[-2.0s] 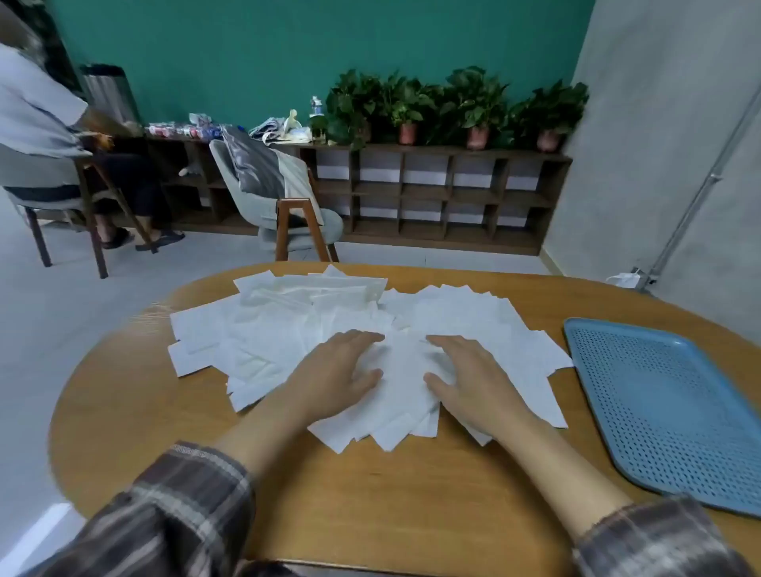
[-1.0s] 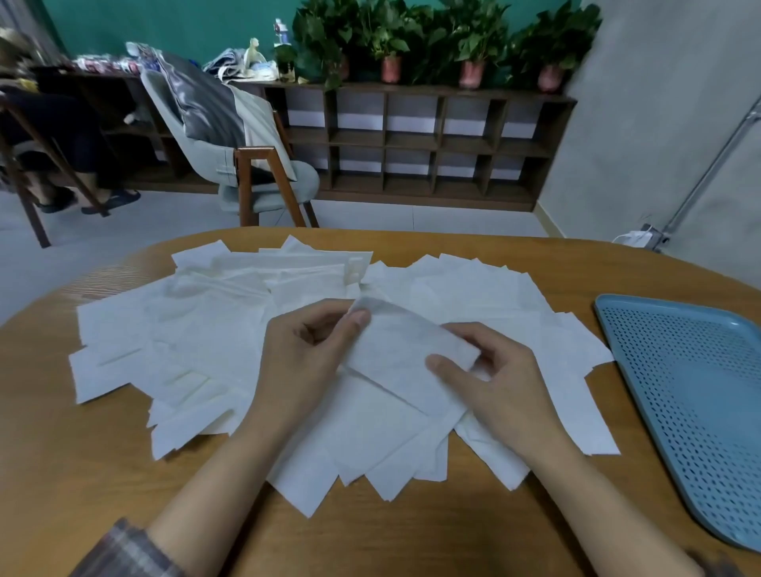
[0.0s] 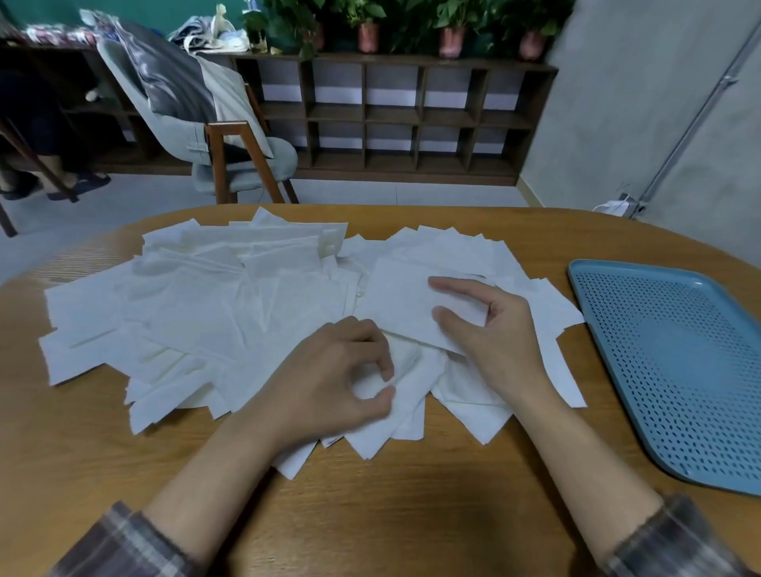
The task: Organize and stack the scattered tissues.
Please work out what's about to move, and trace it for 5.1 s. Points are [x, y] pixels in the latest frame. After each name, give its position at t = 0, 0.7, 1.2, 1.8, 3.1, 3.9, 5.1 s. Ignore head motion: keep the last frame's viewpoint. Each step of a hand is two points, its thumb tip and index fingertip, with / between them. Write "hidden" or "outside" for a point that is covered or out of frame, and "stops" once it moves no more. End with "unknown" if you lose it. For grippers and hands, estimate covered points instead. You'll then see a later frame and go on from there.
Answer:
stack of white tissues: [422, 305] [419, 341] [398, 350] [393, 346] [406, 326] [416, 303] [395, 342]
white tissue: [392, 375] [382, 342] [382, 350] [390, 343] hidden hidden hidden
white tissue: hidden [372, 418] [372, 418] [372, 418] [372, 418] [391, 372] [383, 346]
left hand: [397, 389]/[389, 380] [379, 323]/[378, 301] [378, 330]/[369, 291] [369, 311]/[361, 315] [365, 318]/[346, 287] [374, 353]/[384, 354] [379, 322]/[370, 294]
right hand: [439, 309]/[431, 280] [413, 315]/[404, 315] [407, 324]/[399, 316] [426, 307]/[411, 308] [430, 317]/[416, 307] [442, 289]/[419, 290] [401, 325]/[392, 304]

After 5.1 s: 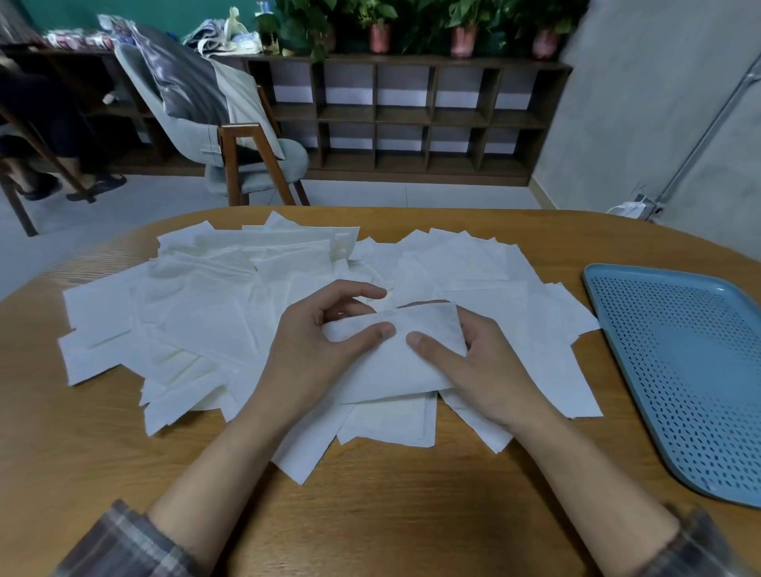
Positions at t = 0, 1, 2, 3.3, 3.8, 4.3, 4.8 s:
stack of white tissues: [407, 347] [432, 320] [430, 315] [433, 329] [406, 340] [410, 332] [428, 314]
white tissue: [386, 420] [396, 402] [386, 394] [404, 347] [404, 341] hidden hidden
left hand: [391, 328]/[382, 299] [427, 432]/[419, 397] [380, 362]/[402, 373] [382, 318]/[376, 288] [387, 319]/[369, 287] [388, 323]/[371, 281] [423, 402]/[398, 400]
right hand: [413, 330]/[404, 309] [457, 316]/[441, 301] [459, 313]/[441, 294] [439, 315]/[432, 312] [418, 336]/[436, 263] [432, 336]/[416, 324] [455, 317]/[442, 293]

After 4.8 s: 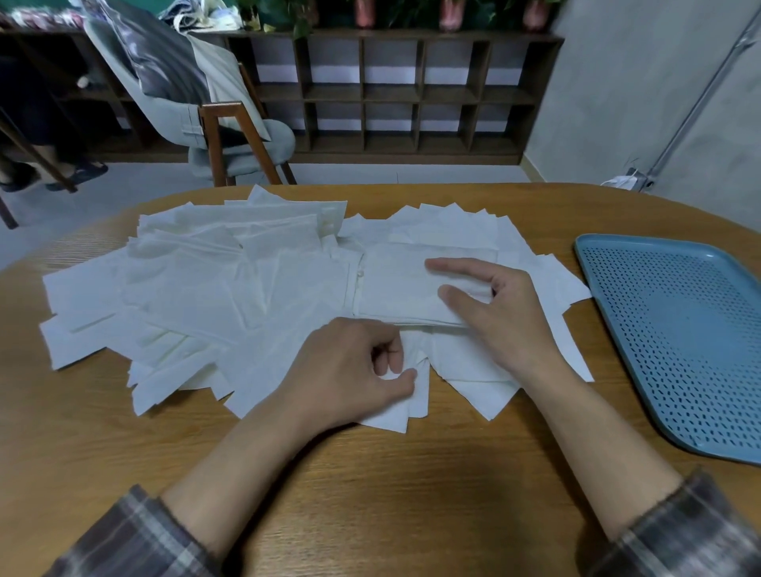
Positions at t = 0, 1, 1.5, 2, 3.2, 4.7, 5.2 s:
stack of white tissues: [419, 285] [408, 310] [407, 318] [425, 283] [421, 268] [408, 316] [409, 308]
white tissue: [383, 387] [401, 318] [407, 318] hidden hidden hidden hidden
white tissue: hidden [383, 394] [383, 394] [384, 379] [397, 340] [408, 316] hidden
left hand: [415, 373]/[390, 371] [374, 295]/[363, 268] [374, 290]/[366, 263] [412, 359]/[399, 330] [382, 307]/[383, 316] [371, 290]/[370, 266] [374, 296]/[378, 259]
right hand: [445, 287]/[431, 263] [424, 294]/[419, 274] [421, 302]/[432, 240] [451, 285]/[436, 263] [452, 274]/[432, 264] [421, 298]/[433, 225] [432, 303]/[415, 274]

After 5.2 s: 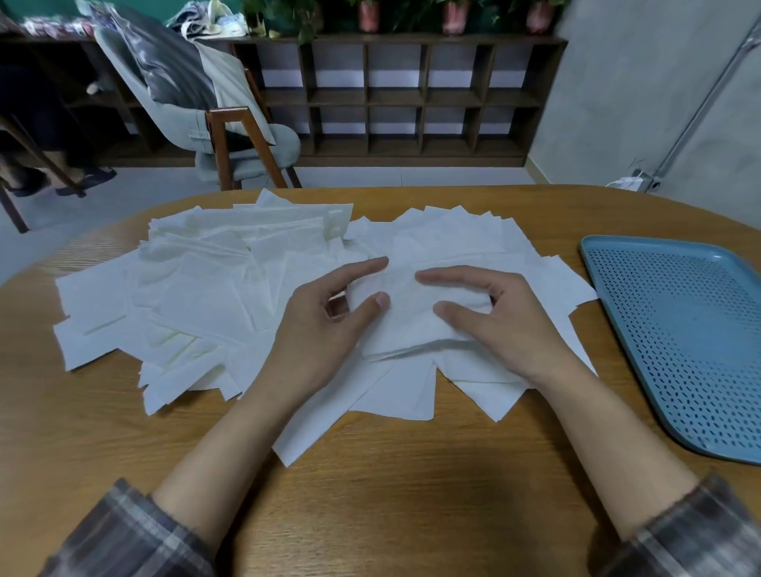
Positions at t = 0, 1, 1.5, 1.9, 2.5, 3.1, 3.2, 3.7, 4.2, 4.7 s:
stack of white tissues: [416, 309] [424, 294] [427, 285] [440, 305] [466, 305] [460, 295] [459, 283] [450, 308] [429, 323] [434, 347]
white tissue: [398, 390] [392, 374] [362, 347] [382, 336] [408, 303] [376, 313] [379, 328] [409, 310] [419, 309] [424, 328]
left hand: [382, 298]/[385, 261] [400, 365]/[412, 368] [382, 316]/[398, 322] [372, 294]/[389, 279] [380, 288]/[380, 276] [340, 312]/[384, 283] [344, 319]/[383, 286] [372, 282]/[365, 272] [361, 296]/[374, 284] [375, 306]/[386, 302]
right hand: [439, 305]/[422, 276] [451, 295]/[434, 265] [454, 293]/[434, 266] [421, 304]/[411, 284] [450, 272]/[446, 282] [464, 252]/[445, 258] [474, 249]/[443, 256] [437, 285]/[431, 279] [470, 275]/[443, 273] [481, 275]/[439, 273]

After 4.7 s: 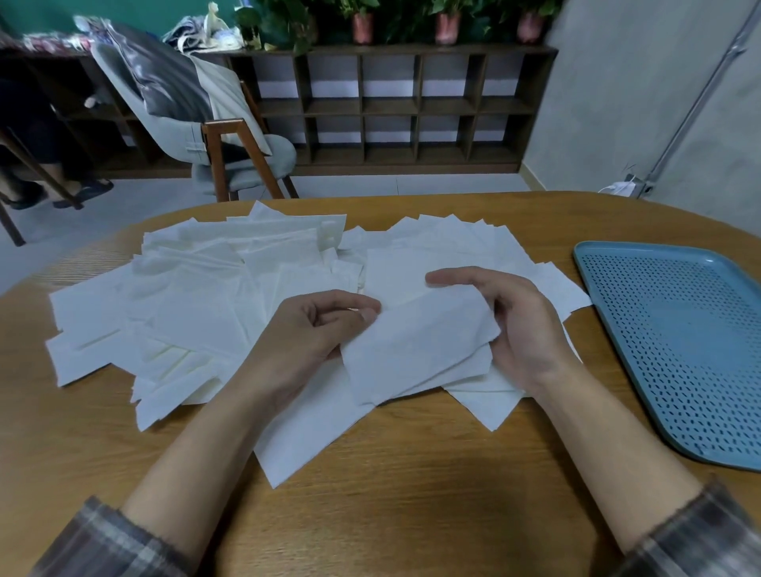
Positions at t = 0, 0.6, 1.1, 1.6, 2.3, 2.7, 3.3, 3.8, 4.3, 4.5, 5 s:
stack of white tissues: [428, 357] [414, 331] [399, 325] [400, 324] [396, 316] [424, 300] [421, 309] [429, 307] [419, 317] [403, 322] [399, 323]
white tissue: [416, 339] [402, 334] [397, 327] hidden hidden hidden hidden hidden hidden hidden hidden
white tissue: [315, 419] [315, 419] [315, 419] [315, 419] [315, 419] [321, 418] [337, 407] [379, 349] [391, 330] [393, 323] hidden
left hand: [368, 316]/[379, 311] [361, 295]/[369, 285] [365, 299]/[362, 285] [362, 295]/[361, 280] [368, 300]/[360, 262] [362, 365]/[382, 351] [396, 351]/[389, 350] [350, 285]/[359, 281] [360, 311]/[367, 299] [370, 314]/[375, 299] [378, 315]/[382, 300]
right hand: [474, 283]/[432, 282] [430, 294]/[422, 296] [415, 309]/[421, 246] [421, 310]/[425, 238] [428, 314]/[414, 281] [462, 296]/[444, 273] [447, 303]/[432, 283] [430, 295]/[415, 292] [430, 300]/[426, 302] [426, 304]/[422, 282] [418, 310]/[426, 241]

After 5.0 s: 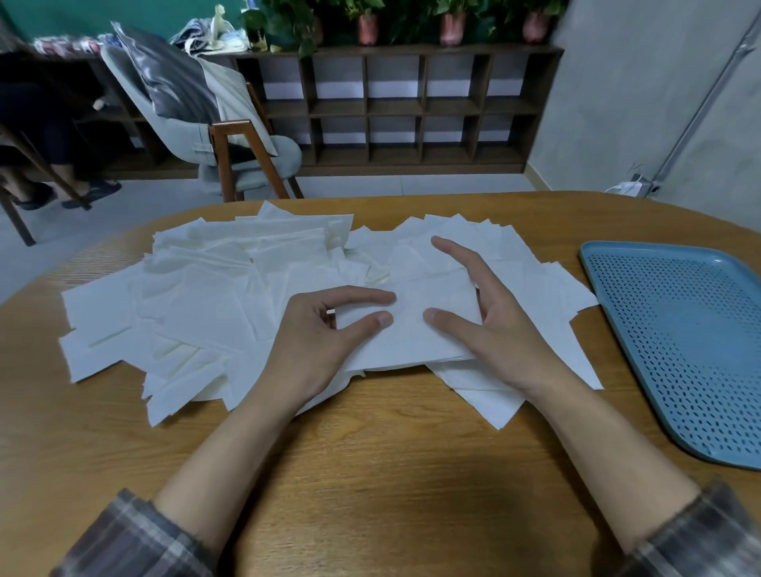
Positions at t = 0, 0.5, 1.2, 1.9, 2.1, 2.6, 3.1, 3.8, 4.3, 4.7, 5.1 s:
stack of white tissues: [407, 321] [415, 312] [434, 288] [445, 291] [459, 302] [459, 314] [414, 324] [425, 307] [422, 307] [444, 290] [442, 292]
white tissue: hidden hidden [445, 357] [416, 310] [409, 319] [420, 333] [402, 310] hidden hidden hidden hidden
left hand: [385, 313]/[390, 298] [383, 307]/[372, 261] [458, 380]/[466, 363] [369, 291]/[377, 301] [364, 287]/[373, 295] [394, 301]/[400, 318] [380, 301]/[367, 276] [389, 289]/[375, 262] [399, 311]/[378, 258] [421, 363]/[439, 350] [436, 362]/[437, 362]
right hand: [425, 309]/[433, 240] [439, 301]/[449, 238] [465, 295]/[443, 272] [462, 297]/[440, 275] [446, 276]/[433, 281] [440, 294]/[431, 301] [437, 303]/[425, 282] [446, 293]/[467, 215] [447, 308]/[430, 282] [468, 293]/[450, 271] [467, 294]/[448, 272]

